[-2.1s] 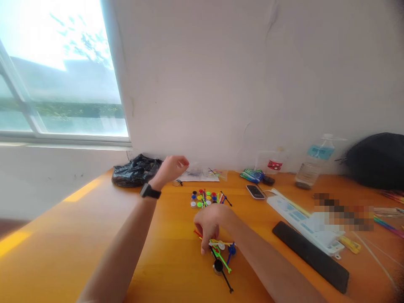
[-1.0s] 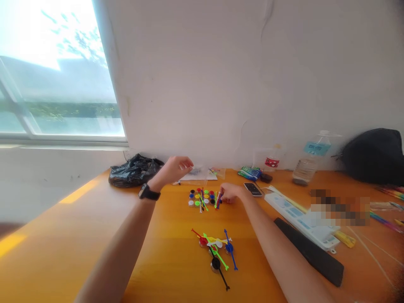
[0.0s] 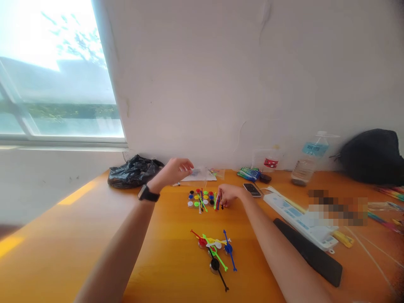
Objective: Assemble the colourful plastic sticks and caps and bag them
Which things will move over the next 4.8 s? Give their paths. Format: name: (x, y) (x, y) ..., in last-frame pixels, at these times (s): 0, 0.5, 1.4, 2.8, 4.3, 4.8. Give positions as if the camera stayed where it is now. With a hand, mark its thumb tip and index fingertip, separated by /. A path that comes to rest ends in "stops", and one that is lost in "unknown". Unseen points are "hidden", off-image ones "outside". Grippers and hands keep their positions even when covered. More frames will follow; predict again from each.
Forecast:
clear plastic bag: (199, 176) (202, 173) (205, 153) (206, 171) (201, 171) (194, 167)
left hand: (191, 171)/(193, 171) (194, 171)/(194, 163) (194, 159)/(191, 158) (208, 193)/(208, 162) (201, 179)/(209, 156) (191, 173)/(191, 154)
right hand: (218, 208)/(218, 201) (214, 168)/(211, 173) (221, 148)/(220, 154) (213, 173)/(210, 165) unknown

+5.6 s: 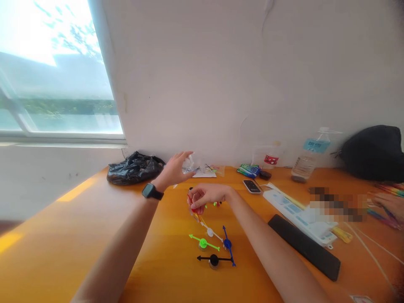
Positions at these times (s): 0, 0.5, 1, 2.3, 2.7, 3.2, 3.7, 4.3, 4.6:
red arrow spinner: (194, 208) (205, 164) (221, 144) (194, 170) hidden hidden hidden hidden hidden
yellow arrow spinner: (197, 215) (200, 172) (214, 149) hidden hidden hidden hidden hidden hidden
white arrow spinner: (210, 232) (210, 232) (210, 232) (210, 232) (210, 232) (195, 225) (212, 145) (198, 165) hidden
green arrow spinner: (203, 243) (203, 243) (203, 243) (203, 243) (204, 243) (198, 228) (212, 152) (204, 163) (196, 161)
left hand: (193, 172)/(194, 154) (195, 174)/(197, 155) (199, 174)/(202, 151) (199, 168)/(199, 144) (197, 167)/(198, 147) (196, 168)/(198, 148) (199, 170)/(200, 148) (202, 171)/(204, 147) (198, 168)/(199, 146)
right hand: (192, 210)/(193, 208) (208, 160)/(208, 160) (225, 140)/(226, 143) (205, 164)/(211, 172) (206, 256)/(209, 233) (194, 226)/(197, 224) (218, 141)/(216, 142) (207, 153)/(206, 154) (210, 154)/(213, 158)

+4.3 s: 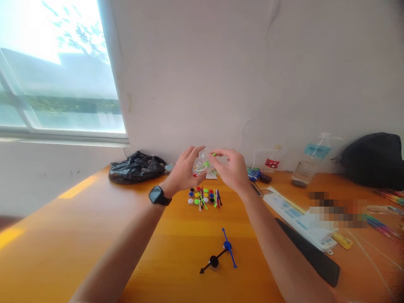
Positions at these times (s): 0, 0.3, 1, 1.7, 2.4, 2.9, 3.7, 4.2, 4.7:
clear plastic bag: (203, 164) (202, 162) (207, 171) (199, 162) (196, 159) (198, 161) (198, 161) (199, 162) (200, 171)
green arrow spinner: (208, 164) (199, 162) (213, 172) (196, 168) (192, 167) (192, 169) (193, 169) (194, 170) (197, 177)
black arrow spinner: (214, 261) (214, 261) (214, 261) (214, 261) (208, 247) (231, 225) (228, 235) (216, 215) (220, 158)
blue arrow spinner: (227, 246) (227, 246) (227, 246) (227, 246) (227, 246) (227, 246) (227, 245) (212, 224) (213, 155)
left hand: (204, 172)/(207, 149) (200, 170)/(202, 147) (212, 176)/(207, 150) (205, 176)/(206, 169) (201, 177)/(203, 168) (203, 179)/(205, 169) (204, 179)/(207, 170) (204, 182)/(206, 171) (204, 188)/(206, 182)
right hand: (210, 155)/(209, 155) (213, 156)/(216, 159) (219, 167)/(218, 168) (212, 198)/(216, 195) (205, 251)/(203, 248) (222, 233)/(225, 223) (226, 234)/(222, 230) (219, 215)/(217, 212) (229, 156)/(231, 157)

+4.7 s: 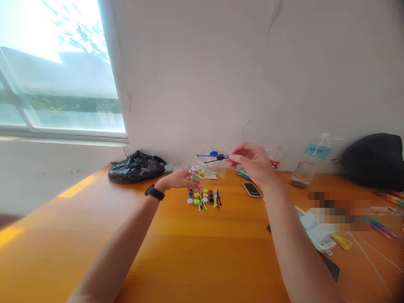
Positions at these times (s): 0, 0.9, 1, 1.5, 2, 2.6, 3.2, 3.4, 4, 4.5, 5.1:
clear plastic bag: (199, 171) (202, 174) (202, 174) (207, 175) (215, 184) (211, 174) (214, 192) (210, 190) (203, 182) (203, 179) (208, 172)
green arrow spinner: (196, 177) (201, 178) (201, 179) (208, 180) (214, 188) (210, 181) (213, 194) (209, 191) (205, 184) (205, 182) (209, 177)
black arrow spinner: (220, 157) (208, 172) (208, 172) (212, 174) (213, 182) (214, 176) (216, 191) (213, 189) (210, 181) (209, 177) (213, 173)
blue arrow spinner: (213, 154) (207, 172) (207, 172) (207, 175) (217, 184) (209, 176) (213, 190) (209, 188) (204, 179) (204, 176) (206, 172)
left hand: (204, 187)/(206, 182) (207, 190)/(203, 189) (208, 190)/(206, 187) (208, 191)/(213, 180) (204, 175)/(208, 166) (202, 163)/(200, 161) (205, 178)/(209, 165) (207, 180)/(209, 171) (207, 174)/(208, 163) (206, 167)/(203, 167) (205, 162)/(201, 159)
right hand: (229, 155)/(232, 157) (215, 167)/(216, 171) (214, 164)/(214, 167) (215, 165)/(217, 170) (215, 169)/(218, 173) (220, 161)/(220, 165) (215, 170)/(216, 175) (215, 171)/(215, 177) (209, 169)/(211, 174) (208, 166)/(209, 169) (214, 158)/(213, 155)

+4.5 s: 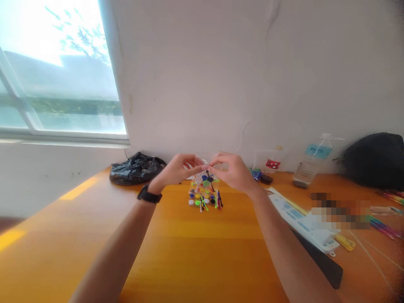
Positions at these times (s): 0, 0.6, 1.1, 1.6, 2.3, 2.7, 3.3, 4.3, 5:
clear plastic bag: (204, 181) (209, 173) (204, 179) (205, 177) (206, 179) (205, 178) (212, 174) (208, 178) (208, 175)
green arrow spinner: (206, 183) (210, 179) (204, 187) (204, 184) (206, 185) (205, 183) (214, 180) (208, 181) (209, 179)
left hand: (206, 169)/(204, 169) (206, 164)/(202, 161) (203, 164)/(200, 162) (196, 158)/(198, 159) (201, 164)/(201, 164) (200, 162)/(199, 162) (204, 165)/(203, 164) (205, 162)/(203, 163) (200, 164)/(199, 161)
right hand: (209, 168)/(210, 171) (214, 160)/(214, 156) (214, 162)/(213, 161) (219, 159)/(214, 162) (216, 161)/(215, 162) (218, 162)/(215, 162) (216, 161)/(213, 160) (212, 162)/(208, 162) (219, 160)/(213, 160)

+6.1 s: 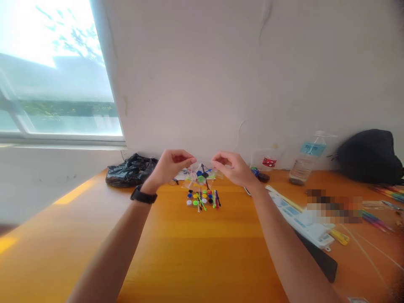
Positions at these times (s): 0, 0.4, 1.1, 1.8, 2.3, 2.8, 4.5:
clear plastic bag: (200, 176) (206, 176) (237, 176) (225, 175) stops
green arrow spinner: (201, 179) (206, 179) (235, 177) (225, 176) stops
left hand: (199, 161)/(195, 164) (200, 163)/(198, 163) (193, 172)/(189, 175) (184, 189)/(186, 187) (192, 193)/(197, 190) (195, 194)/(198, 195) unknown
right hand: (211, 163)/(211, 166) (214, 163)/(210, 165) (241, 170)/(241, 170) (229, 182)/(228, 177) (206, 191)/(204, 192) (204, 202)/(203, 202) (204, 190)/(203, 192)

